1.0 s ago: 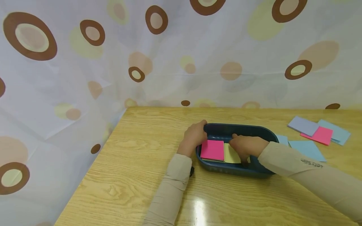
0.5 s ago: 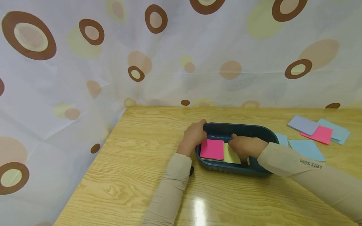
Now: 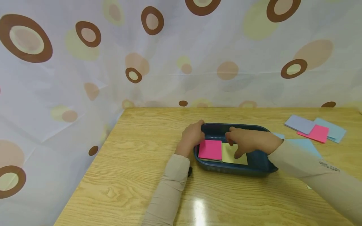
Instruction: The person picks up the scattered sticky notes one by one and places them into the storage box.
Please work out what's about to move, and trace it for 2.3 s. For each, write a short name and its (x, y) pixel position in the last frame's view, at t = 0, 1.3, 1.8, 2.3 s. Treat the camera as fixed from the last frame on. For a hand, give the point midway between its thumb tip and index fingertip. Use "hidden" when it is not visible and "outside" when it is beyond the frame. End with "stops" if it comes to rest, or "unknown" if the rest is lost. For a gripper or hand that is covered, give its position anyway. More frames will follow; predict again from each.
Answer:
right hand: (235, 151) (294, 123) (295, 124) unknown

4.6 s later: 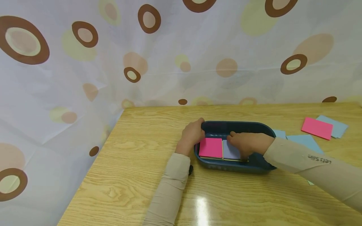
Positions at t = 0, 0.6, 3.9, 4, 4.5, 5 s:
pink sticky note pad: (317, 128) (317, 128) hidden (315, 117) (285, 110) (254, 122)

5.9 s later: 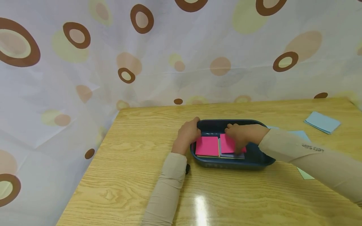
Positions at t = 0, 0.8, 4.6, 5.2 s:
pink sticky note pad: (230, 144) (229, 148) (237, 149) (237, 149)
light blue sticky note pad: (323, 122) (323, 122) (316, 113) (275, 103)
right hand: (233, 144) (231, 147) (316, 114) (273, 107)

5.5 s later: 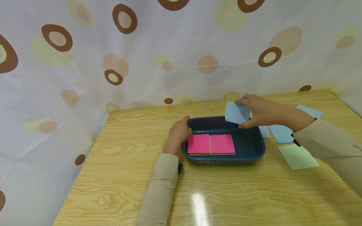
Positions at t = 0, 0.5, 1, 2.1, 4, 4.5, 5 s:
light blue sticky note pad: (237, 113) (222, 135) (219, 141) (220, 145) stops
right hand: (239, 115) (225, 135) (223, 141) (223, 146) unknown

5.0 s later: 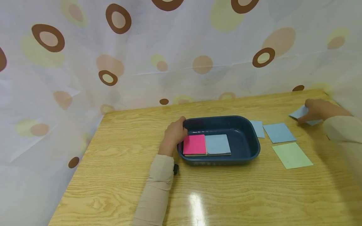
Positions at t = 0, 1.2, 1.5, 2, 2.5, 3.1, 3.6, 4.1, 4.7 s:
light blue sticky note pad: hidden (216, 136) (214, 142) (214, 145) (214, 145) (218, 144) stops

